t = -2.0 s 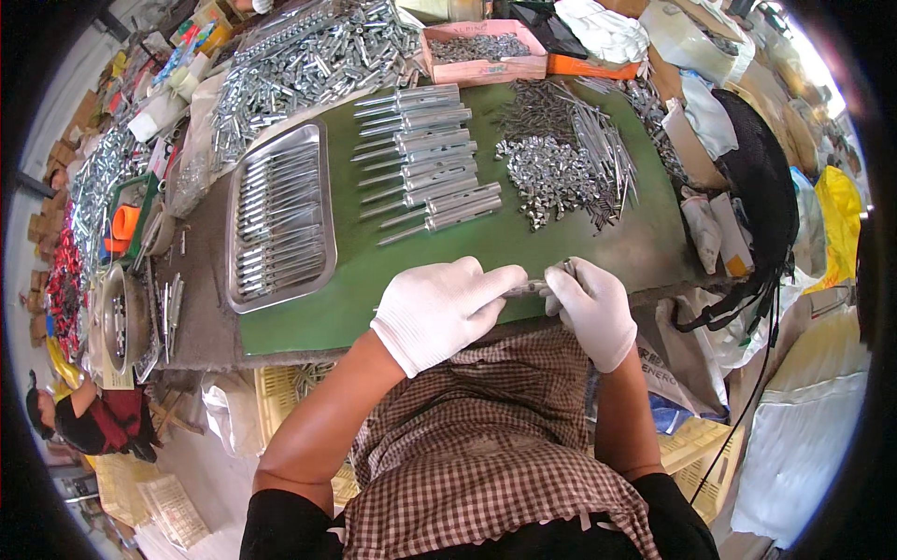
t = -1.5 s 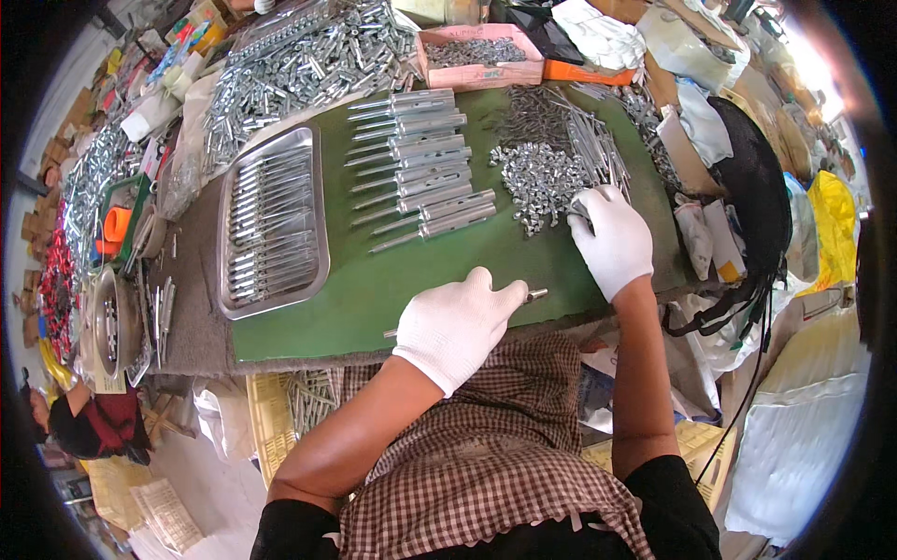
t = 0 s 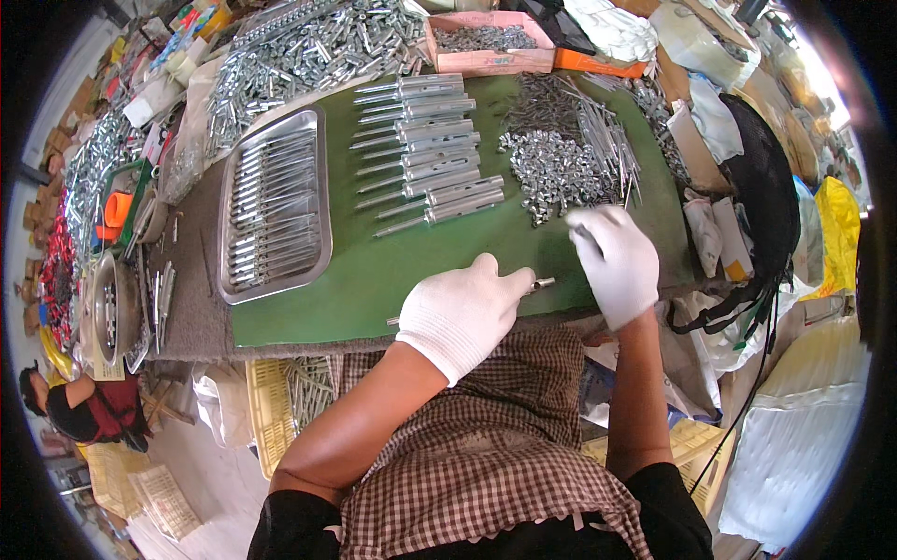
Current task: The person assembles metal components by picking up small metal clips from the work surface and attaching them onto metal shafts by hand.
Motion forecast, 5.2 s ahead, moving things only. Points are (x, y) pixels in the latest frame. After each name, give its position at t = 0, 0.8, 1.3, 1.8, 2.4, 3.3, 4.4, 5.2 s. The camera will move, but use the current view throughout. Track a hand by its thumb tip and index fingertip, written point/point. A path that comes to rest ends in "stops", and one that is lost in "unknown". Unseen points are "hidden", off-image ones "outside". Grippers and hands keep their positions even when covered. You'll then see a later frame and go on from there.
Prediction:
metal shaft with sleeve: (442, 214) (442, 214) (442, 214) (442, 214) (442, 214) (438, 244) (457, 288) (466, 296)
small metal rod tool: (584, 238) (577, 282) (566, 286) (604, 243) (603, 246) (579, 246) (568, 269) (554, 282)
left hand: (510, 298)/(514, 286) (509, 298)/(513, 286) (507, 303)/(520, 279) (503, 300)/(522, 276) (498, 303)/(488, 287) (472, 250)/(461, 236) (489, 288)/(508, 268) (504, 295)/(510, 278)
right hand: (571, 236)/(570, 224) (555, 282)/(556, 271) (546, 290)/(558, 281) (624, 218)/(585, 249) (628, 221)/(593, 260) (559, 241)/(537, 237) (537, 278)/(538, 266) (540, 280)/(546, 268)

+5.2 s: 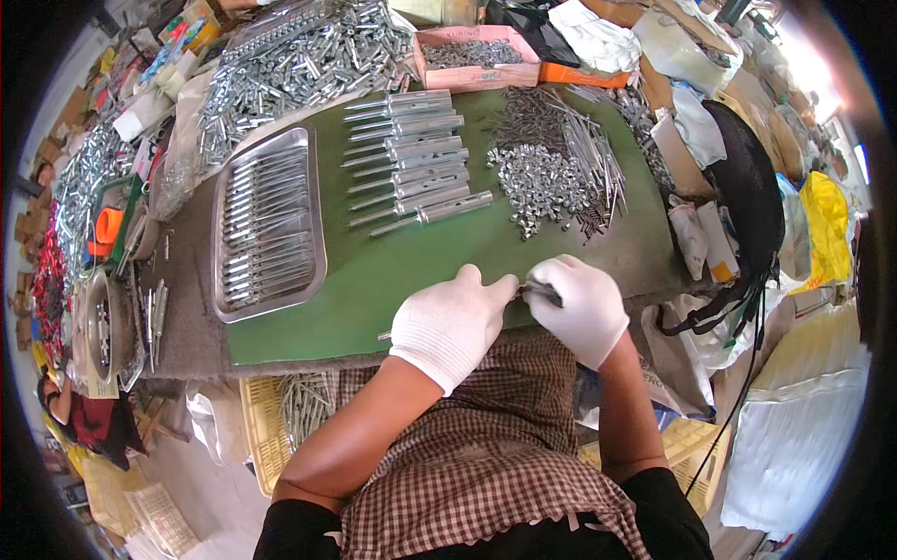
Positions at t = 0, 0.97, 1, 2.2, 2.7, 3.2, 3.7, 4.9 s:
metal shaft with sleeve: (433, 214) (433, 214) (433, 214) (433, 214) (433, 214) (426, 219) (451, 280) (453, 314)
small metal rod tool: (545, 293) (556, 292) (553, 294) (571, 275) (571, 274) (544, 260) hidden (556, 185)
left hand: (496, 306)/(502, 290) (495, 306)/(501, 290) (496, 306)/(501, 290) (501, 306)/(500, 288) (340, 397)/(328, 365) (455, 234)/(452, 209) (471, 286)/(475, 261) (486, 312)/(493, 296)
right hand: (531, 291)/(537, 279) (539, 293)/(541, 283) (535, 293)/(537, 284) (583, 241)/(541, 277) (585, 238)/(556, 228) (535, 247)/(512, 244) (533, 262)/(511, 256) (549, 191)/(557, 184)

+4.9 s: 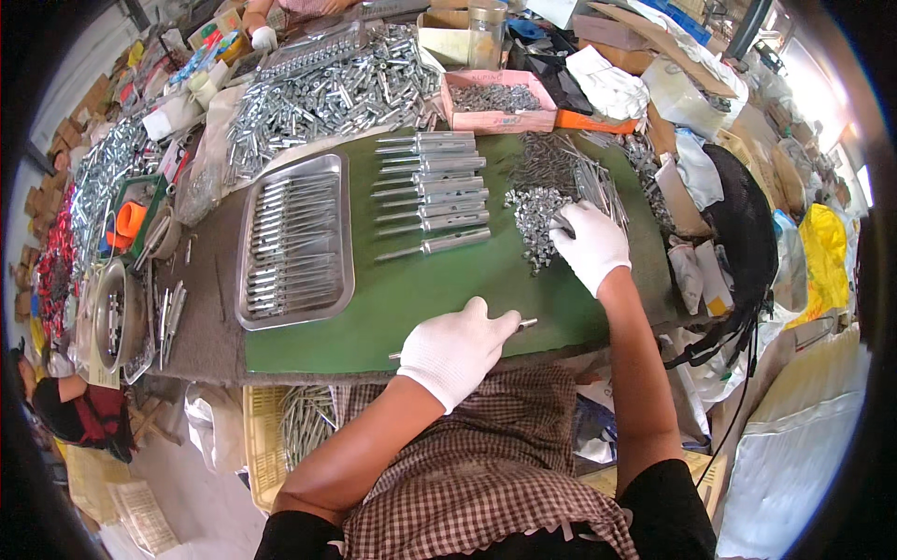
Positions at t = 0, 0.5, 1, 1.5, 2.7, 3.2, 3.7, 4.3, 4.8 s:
metal shaft with sleeve: (465, 339) (467, 337) (463, 336) (463, 333) (473, 345) (476, 343) (489, 336) hidden hidden
metal shaft with sleeve: (435, 245) (435, 245) (435, 245) (435, 245) (435, 245) (435, 245) (435, 245) (435, 245) (424, 289)
small metal rod tool: (563, 224) (563, 226) (540, 327) (533, 325) (553, 328) (592, 285) (583, 306) (581, 303) (569, 326)
left hand: (495, 339)/(502, 325) (498, 336)/(505, 322) (500, 335)/(501, 320) (498, 334)/(502, 321) (506, 344)/(515, 324) (500, 342)/(518, 317) (515, 328)/(512, 317) (439, 311)/(442, 276) (451, 295)/(445, 274)
right hand: (557, 229)/(565, 224) (562, 231)/(565, 226) (525, 328)/(532, 319) (528, 329)/(530, 314) (535, 331)/(544, 324) (606, 264)/(575, 291) (600, 277)/(569, 318) (597, 267)/(565, 259) (573, 288)/(546, 287)

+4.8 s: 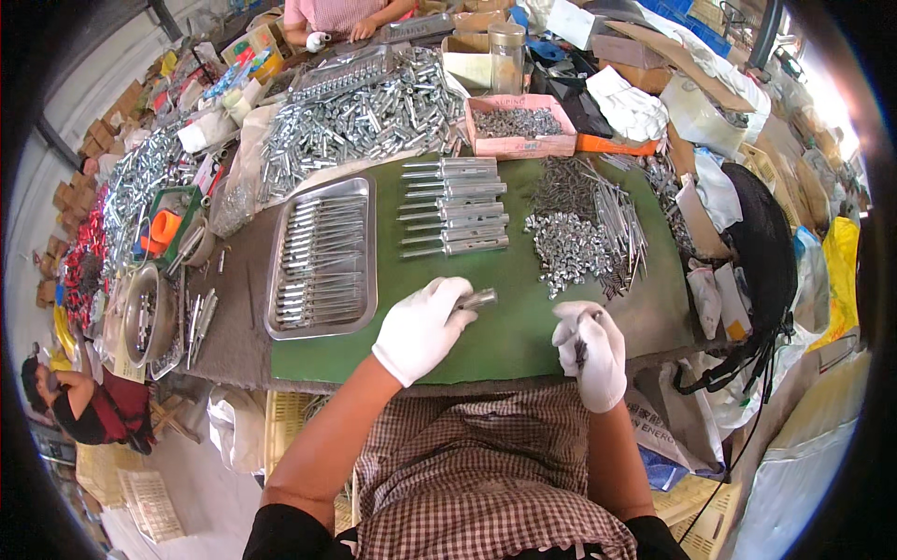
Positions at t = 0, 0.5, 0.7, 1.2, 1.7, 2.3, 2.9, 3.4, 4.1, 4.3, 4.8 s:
metal shaft with sleeve: (442, 309) (477, 345) (475, 348) (476, 356) (487, 355) (492, 346) (492, 361) (483, 359) (483, 357) (468, 362) (468, 356)
small metal rod tool: (580, 349) (565, 330) (568, 330) (593, 307) hidden hidden (563, 355) (587, 298) (563, 347) hidden hidden
left hand: (468, 316)/(462, 296) (502, 359)/(505, 333) (498, 358)/(512, 332) (504, 357)/(516, 346) (515, 357)/(524, 342) (519, 351)/(531, 332) (523, 359)/(530, 342) (516, 357)/(520, 345) (518, 355)/(525, 341) (507, 359)/(516, 343) (501, 359)/(511, 345)
right hand: (585, 312)/(560, 311) (554, 323)/(536, 331) (544, 332)/(544, 352) (578, 306)/(579, 313) (583, 251)/(592, 245) (584, 249)/(589, 242) (551, 351)/(553, 341) (570, 300)/(577, 293) (549, 342)/(550, 335) (531, 347)/(533, 340) (529, 347)/(535, 338)

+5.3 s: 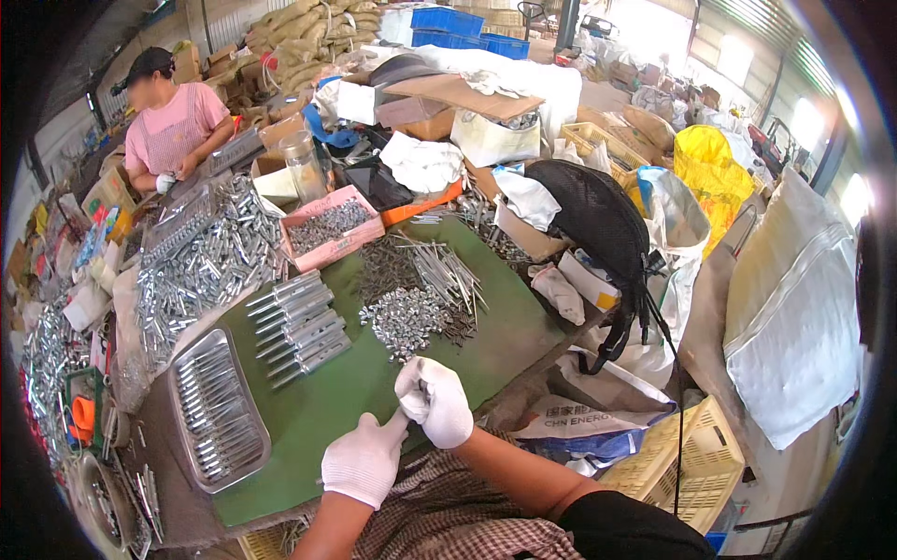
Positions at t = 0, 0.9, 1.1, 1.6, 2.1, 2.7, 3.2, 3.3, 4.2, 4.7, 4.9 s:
metal shaft with sleeve: (367, 448) (327, 497) hidden hidden hidden hidden hidden hidden hidden hidden hidden
metal shaft with sleeve: (313, 364) (313, 364) (313, 364) (317, 361) (327, 398) (361, 437) (365, 441) (368, 444) (381, 440) stops
small metal rod tool: hidden hidden (460, 382) (458, 391) (450, 398) (427, 394) (439, 393) (449, 378) (408, 325) (440, 384) (444, 403)
left hand: (400, 439)/(402, 421) (351, 484)/(336, 473) (296, 536)/(277, 520) (344, 363)/(333, 348) (348, 392)/(342, 382) (391, 441)/(383, 413) (391, 433)/(397, 417) (396, 434)/(401, 421) (408, 427)/(410, 415) stops
right hand: (419, 365)/(399, 393) (455, 353)/(444, 361) (460, 356)/(438, 350) (451, 358)/(430, 361) (439, 375)/(416, 370) (412, 399)/(419, 414) (423, 408)/(421, 399) (433, 386)/(429, 378) (412, 330)/(416, 321) (427, 390)/(423, 382) (429, 410)/(432, 400)

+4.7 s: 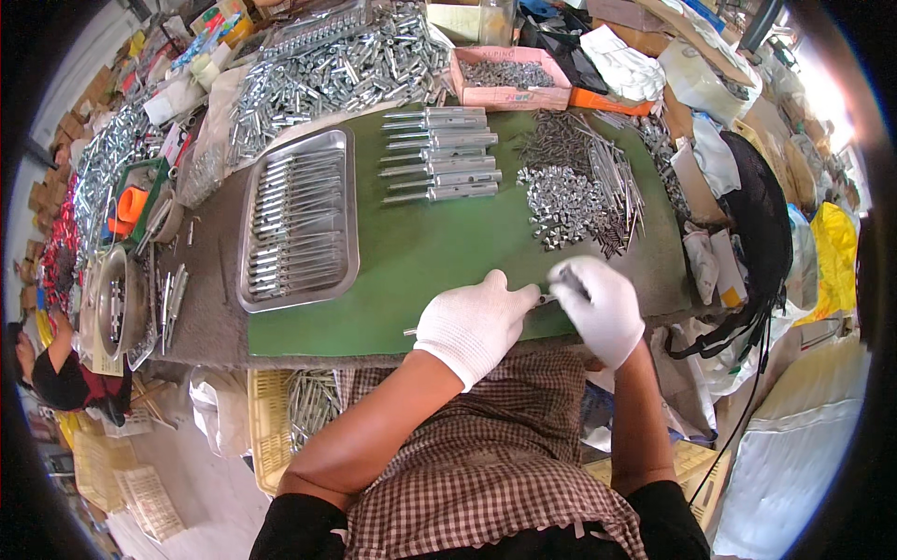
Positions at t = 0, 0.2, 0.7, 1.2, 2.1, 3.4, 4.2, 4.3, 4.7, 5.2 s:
metal shaft with sleeve: (482, 315) (481, 322) (478, 313) (504, 302) (493, 307) (483, 320) (484, 320) (482, 320) (505, 316) hidden
small metal rod tool: (573, 286) (567, 307) hidden hidden hidden (574, 308) (604, 264) (605, 266) (596, 288) hidden
left hand: (517, 314)/(522, 299) (515, 320)/(521, 302) (512, 313)/(518, 300) (523, 314)/(538, 284) (526, 313)/(534, 291) (516, 322)/(525, 303) (508, 317)/(530, 294) (509, 318)/(529, 296) (532, 309)/(529, 284) (282, 427)/(269, 411)
right hand: (558, 285)/(558, 274) (549, 306)/(557, 298) (582, 231)/(595, 217) (582, 247)/(588, 234) (570, 259)/(576, 248) (559, 305)/(562, 296) (625, 243)/(591, 268) (624, 246)/(592, 275) (622, 257)/(577, 288) (703, 263)/(712, 246)

